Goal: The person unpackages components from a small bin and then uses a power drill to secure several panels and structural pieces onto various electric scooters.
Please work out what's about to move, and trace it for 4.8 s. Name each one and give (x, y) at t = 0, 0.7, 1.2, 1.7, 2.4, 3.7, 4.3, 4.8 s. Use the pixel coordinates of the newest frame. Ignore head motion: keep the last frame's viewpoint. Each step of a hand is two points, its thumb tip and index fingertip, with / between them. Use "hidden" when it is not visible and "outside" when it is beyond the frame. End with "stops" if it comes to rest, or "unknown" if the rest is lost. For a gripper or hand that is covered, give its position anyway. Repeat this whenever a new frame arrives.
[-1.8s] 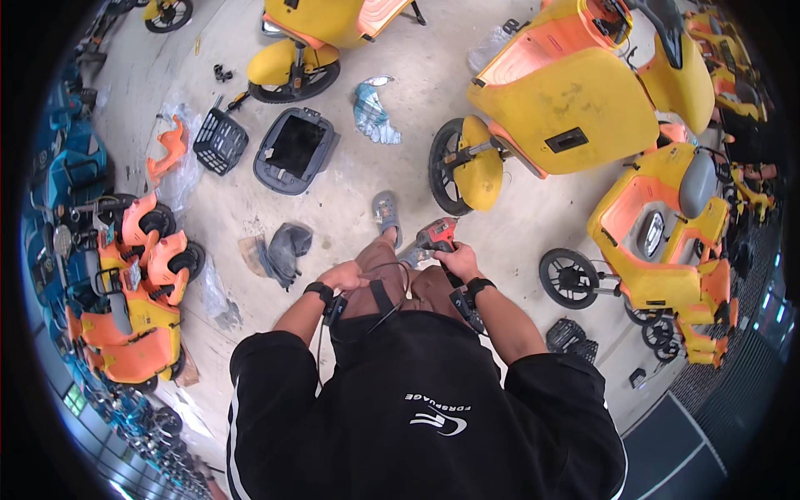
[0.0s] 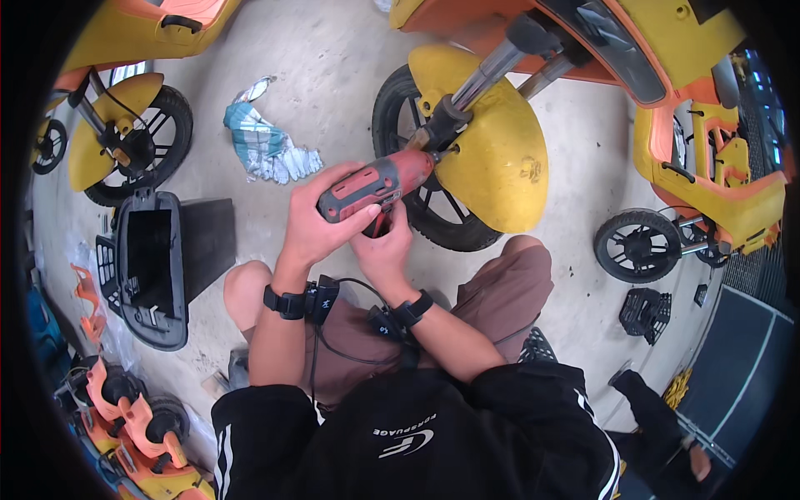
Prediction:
red cordless power drill: (379, 186) (377, 180) (386, 170) (381, 187) (358, 145) (361, 146) (356, 237) (404, 268)
left hand: (375, 208)/(359, 169) (376, 206)/(361, 163) (384, 195)/(376, 151) (380, 213)/(368, 169) (358, 158)/(340, 128) (359, 158)/(348, 133) (302, 164)/(306, 164) (347, 260)/(340, 257)
right hand: (346, 219)/(377, 190) (344, 216)/(375, 188) (349, 202)/(373, 182) (349, 220)/(370, 197) (332, 184)/(359, 159) (339, 188)/(358, 172) (353, 268)/(360, 254) (400, 281)/(398, 290)

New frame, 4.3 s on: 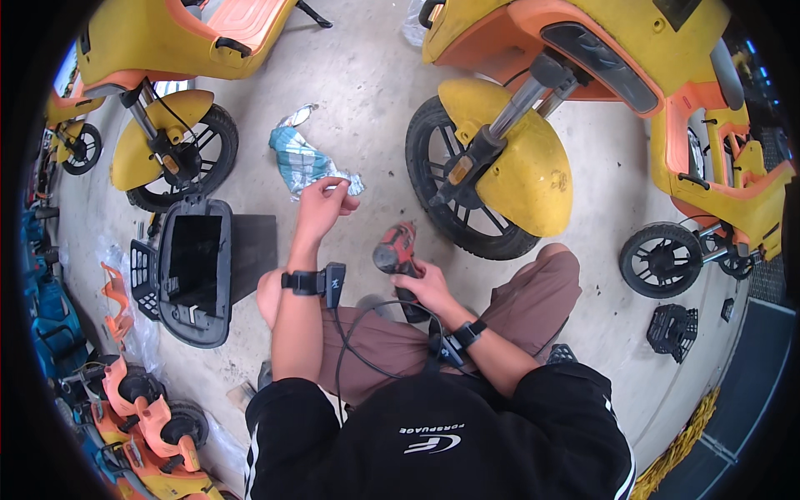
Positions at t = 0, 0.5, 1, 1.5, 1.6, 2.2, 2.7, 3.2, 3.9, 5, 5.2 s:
red cordless power drill: (398, 251) (441, 283) (443, 286) (450, 292) (447, 287) (431, 273) (505, 312) (607, 317) (583, 299) (499, 213) (498, 216)
scooter front wheel with yellow fender: (500, 165) (500, 165) (500, 165) (500, 165) (500, 165) (500, 165) (500, 165) (487, 168) (424, 145) (407, 133) (405, 134)
left hand: (349, 184)/(352, 184) (384, 279)/(377, 276) (392, 209)/(383, 209) (394, 177)/(388, 174) (380, 164)/(376, 165) (297, 236)/(294, 232) (526, 266)/(546, 262) (508, 258)/(515, 245) (387, 230)/(366, 210) (360, 199)/(334, 176) (360, 197)/(335, 178)
right hand: (395, 280)/(400, 267) (436, 296)/(434, 304) (437, 299)/(438, 303) (443, 302)/(444, 307) (440, 296)/(441, 302) (426, 283)/(426, 292) (504, 323)/(483, 324) (590, 352)/(575, 315) (560, 329)/(556, 287) (484, 246)/(466, 220) (483, 249)/(465, 224)

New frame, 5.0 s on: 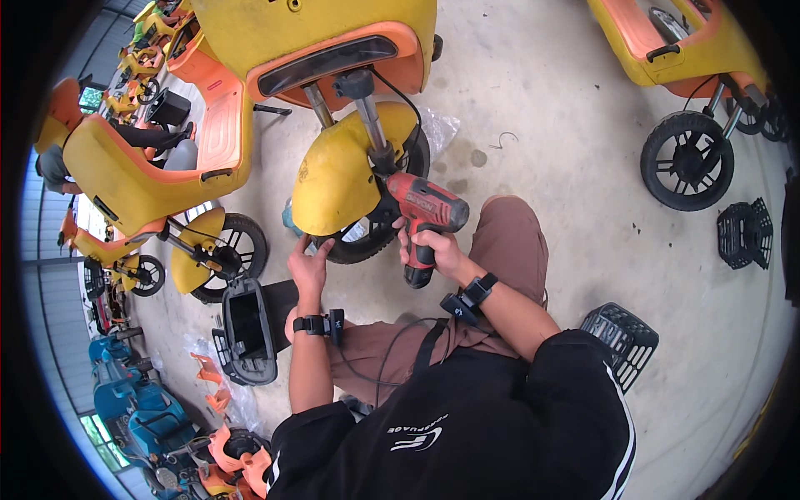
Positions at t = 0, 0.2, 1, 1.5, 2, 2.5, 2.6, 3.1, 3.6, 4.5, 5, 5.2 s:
red cordless power drill: (425, 206) (425, 209) (419, 218) (422, 215) (423, 215) (430, 212) (433, 210) (440, 203) (472, 185) (451, 183) stops
left hand: (333, 242)/(312, 233) (333, 241)/(313, 234) (334, 242)/(315, 237) (333, 240)/(309, 230) (333, 241)/(310, 236) (327, 241)/(309, 241) (327, 240)/(320, 246) (367, 181)/(383, 180) (395, 218)/(403, 215) (370, 276)/(373, 271) (377, 272)/(384, 278) (382, 270)/(389, 278)
right hand: (420, 240)/(401, 225) (420, 244)/(401, 228) (411, 250)/(397, 241) (413, 245)/(396, 241) (412, 242)/(393, 240) (421, 240)/(405, 240) (426, 239)/(410, 238) (440, 232)/(418, 233) (468, 216)/(444, 210) (446, 202)/(426, 205) (450, 193)/(429, 198) (450, 193)/(431, 198)

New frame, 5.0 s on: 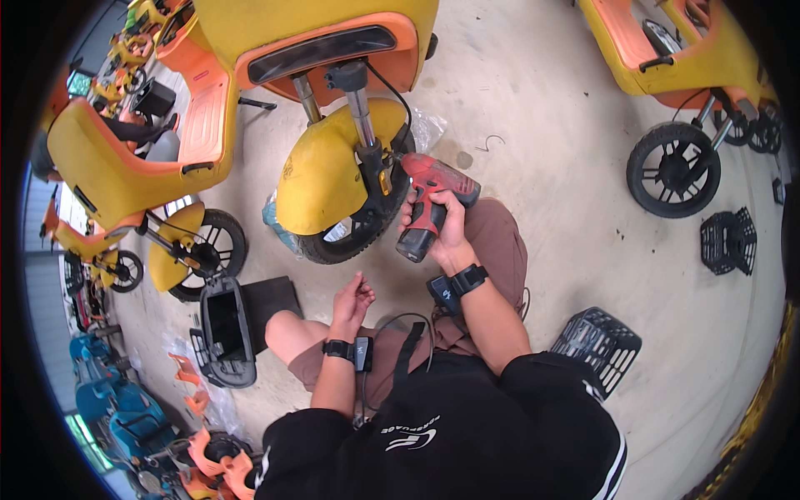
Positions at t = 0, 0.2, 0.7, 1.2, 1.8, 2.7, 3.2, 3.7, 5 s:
red cordless power drill: (438, 184) (438, 182) (449, 187) (543, 197) (579, 283) (522, 198) (465, 246) (197, 381) hidden
scooter front wheel with yellow fender: (340, 175) (340, 175) (340, 175) (340, 175) (340, 175) (340, 175) (340, 175) (340, 175) (381, 209)
left hand: (358, 273)/(366, 279) (364, 272)/(371, 279) (405, 204)/(417, 202) (421, 236)/(424, 237) (437, 151)/(424, 154) (230, 300)/(244, 311) (364, 302)/(374, 293) (211, 400)/(215, 387) (175, 389)/(179, 386)
right hand: (438, 194)/(416, 198) (438, 194)/(418, 198) (452, 204)/(428, 207) (529, 214)/(505, 203) (589, 323)/(550, 305) (541, 211)/(512, 207) (448, 283)/(448, 262) (330, 292)/(330, 297) (427, 228)/(414, 239)

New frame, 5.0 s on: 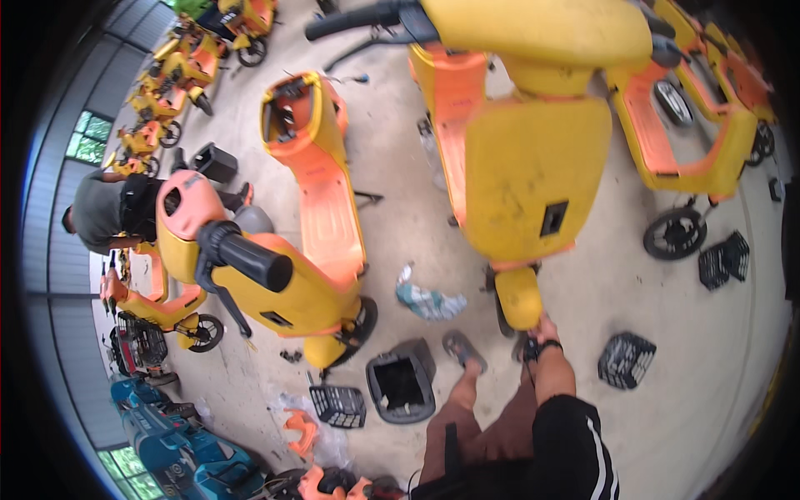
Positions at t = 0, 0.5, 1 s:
left hand: (405, 435)/(400, 433) (440, 390)/(434, 390) (373, 494)/(367, 494)

